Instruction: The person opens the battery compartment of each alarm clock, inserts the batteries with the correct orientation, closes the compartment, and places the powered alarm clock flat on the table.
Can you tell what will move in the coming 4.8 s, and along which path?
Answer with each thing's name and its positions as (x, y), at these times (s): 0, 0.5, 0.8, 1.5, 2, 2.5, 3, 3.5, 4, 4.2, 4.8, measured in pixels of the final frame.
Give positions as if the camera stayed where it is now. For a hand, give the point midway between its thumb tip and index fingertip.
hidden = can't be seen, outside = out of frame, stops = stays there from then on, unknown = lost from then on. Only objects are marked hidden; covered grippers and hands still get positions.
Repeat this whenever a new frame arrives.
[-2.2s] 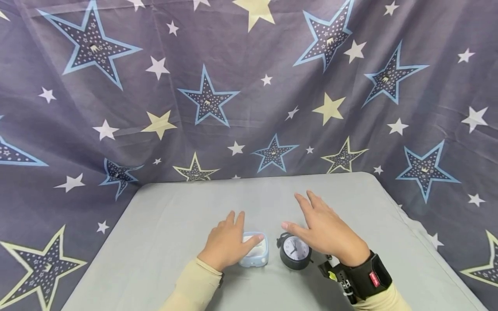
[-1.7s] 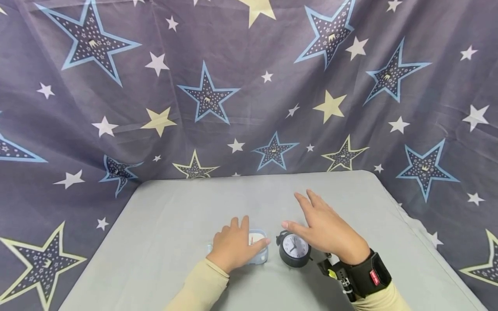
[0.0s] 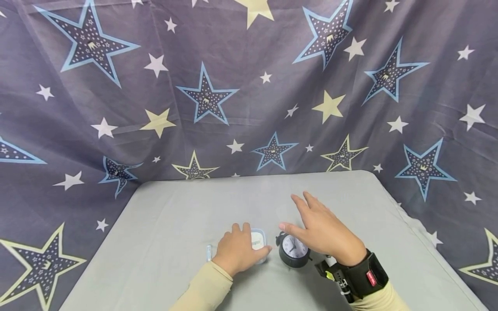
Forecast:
light blue square alarm clock: (254, 244) (251, 236) (251, 232) (253, 226) (255, 226) (257, 228) (261, 227) (263, 225) (263, 224) (262, 225) (256, 237)
light blue battery cover: hidden hidden hidden hidden hidden hidden hidden (273, 224) (273, 222) (272, 223) (266, 233)
left hand: (252, 238) (248, 231) (248, 228) (249, 221) (250, 221) (252, 222) (254, 226) (256, 227) (255, 230) (253, 232) (247, 244)

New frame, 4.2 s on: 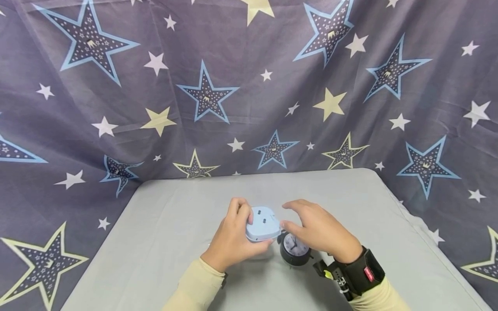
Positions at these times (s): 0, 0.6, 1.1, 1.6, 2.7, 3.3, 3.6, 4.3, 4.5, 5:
light blue square alarm clock: (262, 224) (257, 235) (258, 240) (257, 243) stops
light blue battery cover: (272, 221) (267, 232) (268, 237) (267, 241) (265, 244) (264, 244) (263, 244) hidden hidden hidden
left hand: (254, 231) (248, 243) (249, 248) (248, 252) (250, 247) (247, 246) stops
right hand: (275, 213) (274, 217) (271, 223) (270, 225) (266, 232) (262, 236) (261, 238) stops

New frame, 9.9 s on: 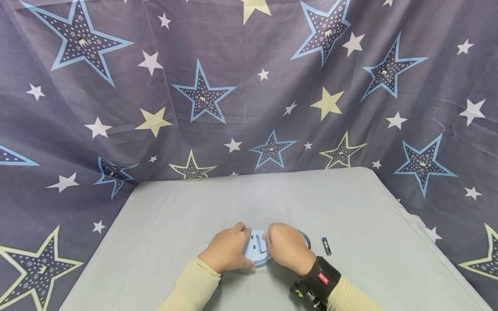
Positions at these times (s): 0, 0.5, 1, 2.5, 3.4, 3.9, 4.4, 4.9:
light blue battery cover: (264, 244) (264, 246) (268, 251) (269, 264) (270, 275) (272, 279) stops
right hand: (261, 238) (261, 239) (266, 244) (266, 258) (267, 267) (270, 271) stops

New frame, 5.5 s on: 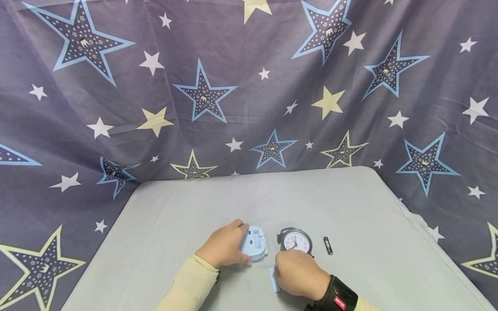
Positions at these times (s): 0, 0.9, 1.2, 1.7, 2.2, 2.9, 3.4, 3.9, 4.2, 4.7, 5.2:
pale blue battery: hidden hidden hidden (210, 259) (210, 259) (210, 259) (211, 261) (211, 259) (215, 249) (220, 231) (226, 223)
left hand: (244, 241) (244, 241) (244, 240) (233, 229) (224, 231) (211, 246) (208, 249) (207, 247) (210, 242) (216, 231) (221, 223)
right hand: (272, 272) (266, 269) (264, 268) (259, 269) (259, 265) (259, 243) (257, 239) (254, 242) stops

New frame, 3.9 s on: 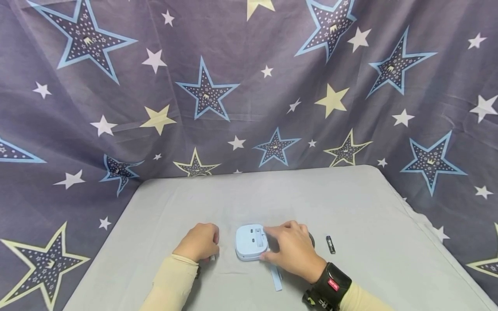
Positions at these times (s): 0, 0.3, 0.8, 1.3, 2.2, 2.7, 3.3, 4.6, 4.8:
pale blue battery: (213, 257) (217, 247) (222, 230) (228, 221) (238, 220) (243, 223) (245, 221) (251, 224) (252, 225)
left hand: (209, 245) (212, 241) (218, 229) (223, 221) (236, 218) (239, 222) (242, 219) (253, 225) (253, 225)

